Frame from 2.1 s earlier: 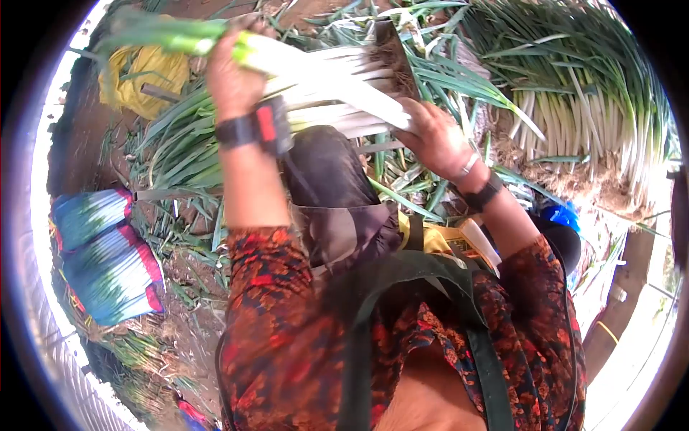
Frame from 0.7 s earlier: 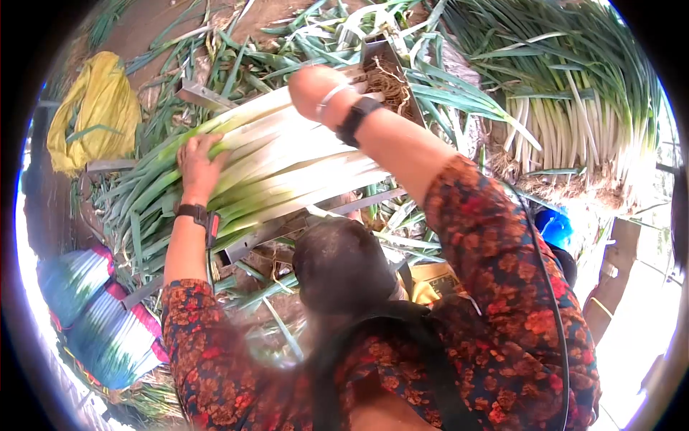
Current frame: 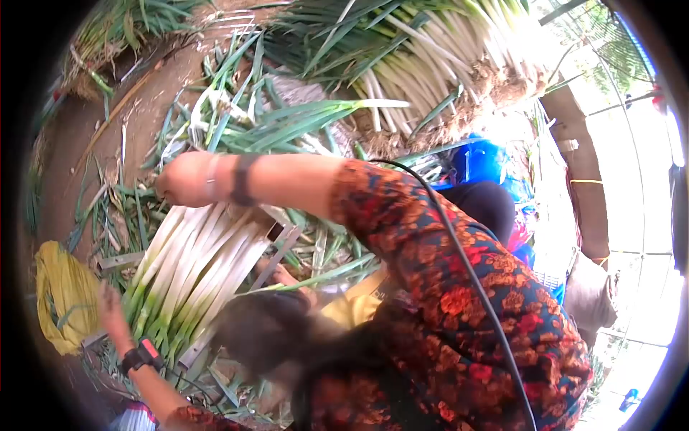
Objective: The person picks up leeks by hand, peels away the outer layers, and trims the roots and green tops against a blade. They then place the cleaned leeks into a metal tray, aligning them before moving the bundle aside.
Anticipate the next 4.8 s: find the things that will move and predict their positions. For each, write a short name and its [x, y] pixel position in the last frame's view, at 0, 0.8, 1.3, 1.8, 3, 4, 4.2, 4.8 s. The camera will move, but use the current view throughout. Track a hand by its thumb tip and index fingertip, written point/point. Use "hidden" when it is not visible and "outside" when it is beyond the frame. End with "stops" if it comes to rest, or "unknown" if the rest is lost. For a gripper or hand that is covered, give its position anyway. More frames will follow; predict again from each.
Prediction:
pair of leeks: hidden [396, 20] [352, 86] [292, 162] [126, 290] [188, 337] hidden hidden
left hand: [113, 293]/[107, 282] [322, 160]/[322, 157] [304, 163]/[300, 160] [298, 163]/[311, 174] [96, 308]/[96, 288] [181, 360]/[177, 365] [178, 347]/[177, 347] [118, 343]/[113, 334]
right hand: [180, 194]/[178, 192] [450, 66]/[450, 61] [354, 161]/[350, 164] [348, 247]/[341, 240] [287, 268]/[265, 241] [251, 240]/[239, 226] [256, 242]/[246, 230] [286, 287]/[269, 281]

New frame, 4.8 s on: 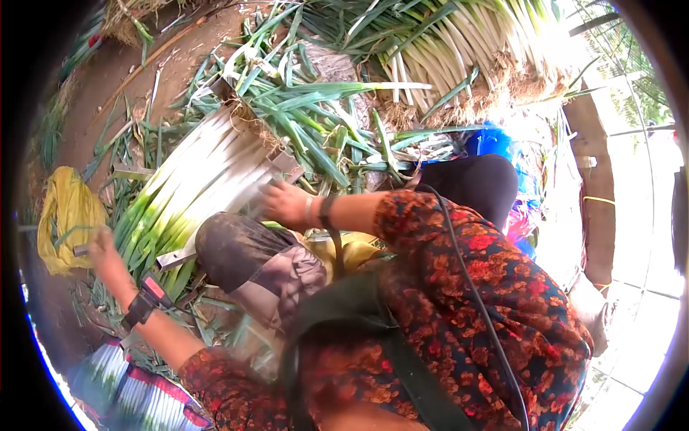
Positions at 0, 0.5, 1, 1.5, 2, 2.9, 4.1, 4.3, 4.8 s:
single slender leek: [350, 87] [350, 87] [333, 55] [345, 89] [144, 136] [186, 222] hidden hidden hidden
pair of leeks: hidden hidden hidden hidden hidden hidden hidden [449, 45] [413, 39]
left hand: [107, 229]/[105, 225] [320, 107]/[319, 100] [319, 104]/[317, 101] [327, 97]/[337, 80] [77, 210]/[71, 188] [169, 237]/[158, 236] [337, 103]/[336, 98] [334, 102]/[333, 99] [329, 96]/[327, 93]
right hand: [278, 216]/[264, 207] [403, 95]/[408, 88] [374, 73]/[381, 77] [400, 130]/[409, 143] [249, 155]/[240, 134] [232, 168]/[234, 160] [444, 77]/[453, 73] [452, 75]/[462, 75] [396, 95]/[402, 93]

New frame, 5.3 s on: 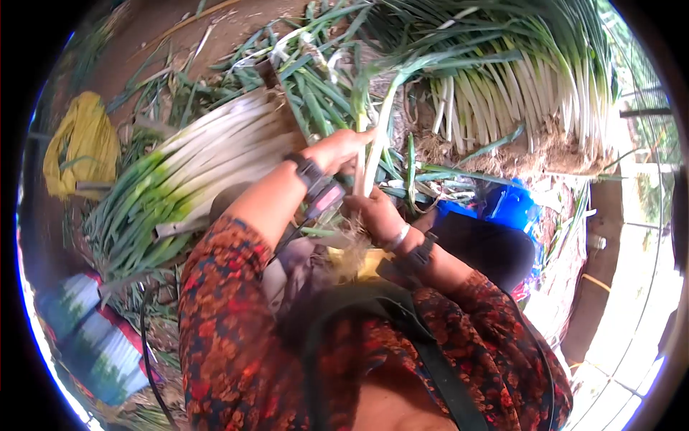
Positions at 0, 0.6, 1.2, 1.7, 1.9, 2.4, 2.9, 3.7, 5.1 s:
pair of leeks: [375, 113] [261, 96] [253, 87] [277, 119] [285, 126] [96, 211] [163, 182] hidden hidden
left hand: [375, 130]/[373, 144] [266, 65]/[264, 71] [243, 67]/[249, 71] [281, 83]/[285, 84] [275, 78]/[280, 76] [74, 211]/[77, 202] [165, 185]/[158, 172] [165, 181]/[160, 172] [340, 134]/[340, 121]
right hand: [348, 198]/[348, 196] [359, 210]/[372, 199] [454, 185]/[457, 176] [362, 234]/[370, 194] [358, 256]/[367, 222] [216, 167]/[199, 142] [255, 139]/[246, 127] [237, 142]/[238, 111] [381, 98]/[380, 98]

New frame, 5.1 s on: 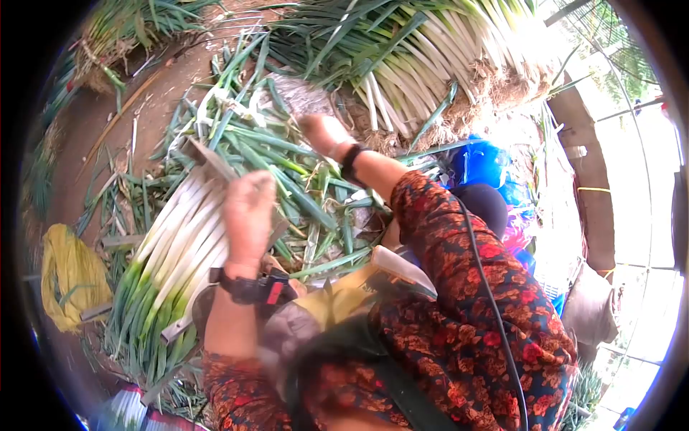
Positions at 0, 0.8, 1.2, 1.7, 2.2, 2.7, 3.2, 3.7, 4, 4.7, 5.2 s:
small bunch of leeks: hidden [412, 38] [355, 82] [290, 153] [259, 155] [231, 168] [93, 321] [141, 284] [145, 277] hidden hidden
left hand: [270, 191]/[265, 179] [314, 164]/[313, 157] [304, 166]/[299, 160] [293, 162]/[301, 171] [261, 140]/[272, 132] [221, 144]/[223, 142] [75, 339]/[72, 326] [141, 291]/[130, 285] [153, 281]/[144, 271] [115, 299]/[115, 299] [130, 320]/[130, 322]
right hand: [302, 128]/[303, 128] [434, 70]/[440, 66] [344, 140]/[344, 146] [320, 243]/[316, 233] [321, 210]/[314, 227] [334, 257]/[327, 228] [171, 265]/[154, 241] [197, 207]/[190, 196] [194, 217]/[187, 201] [184, 220]/[182, 192] [179, 227]/[177, 201]

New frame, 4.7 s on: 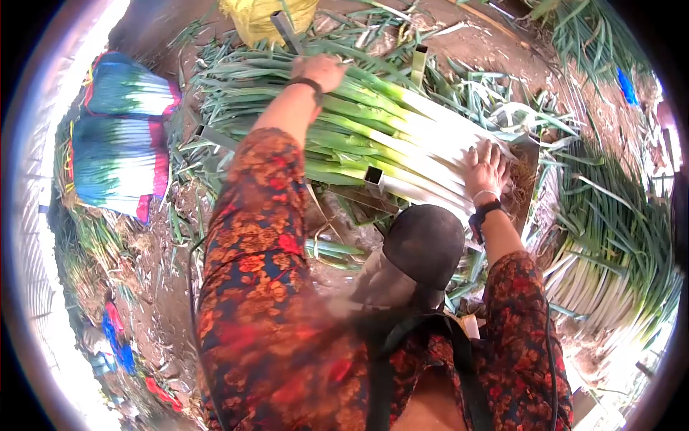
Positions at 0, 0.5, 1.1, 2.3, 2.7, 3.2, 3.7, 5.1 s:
pair of long leeks: hidden hidden hidden [586, 260] [581, 313] [557, 321] [530, 155] [348, 150]
left hand: [343, 67]/[334, 64] [299, 86]/[291, 84] [554, 253]/[561, 244] [570, 257]/[569, 249] [556, 297]/[545, 295] [566, 296]/[560, 298] [539, 99]/[534, 99] [325, 140]/[318, 139]
right hand: [470, 152]/[490, 142] [472, 154]/[488, 143] [555, 184]/[550, 177] [561, 274]/[558, 279] [534, 361]/[528, 357] [496, 424]/[498, 414] [531, 299]/[550, 278] [453, 205]/[467, 191]

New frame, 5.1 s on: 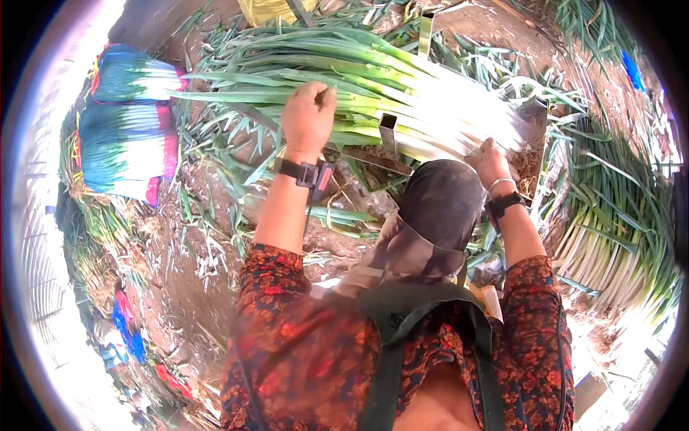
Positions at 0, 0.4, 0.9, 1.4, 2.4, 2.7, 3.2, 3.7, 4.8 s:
pair of thick leeks: hidden hidden hidden hidden [585, 228] [586, 216] [602, 231] [599, 247] [563, 165]
left hand: [339, 92]/[331, 93] [335, 81]/[330, 77] [409, 13]/[401, 7] [580, 216]/[581, 211] [581, 224]/[582, 219] [583, 212]/[583, 206] [581, 198]/[574, 198] [610, 204]/[606, 214] [574, 148]/[574, 147]
right hand: [465, 164]/[479, 151] [467, 157]/[468, 152] [466, 190]/[467, 184] [546, 262]/[545, 264] [560, 254]/[562, 260] [550, 235]/[545, 233] [578, 259]/[573, 248] [559, 342]/[545, 319] [518, 295]/[535, 282]

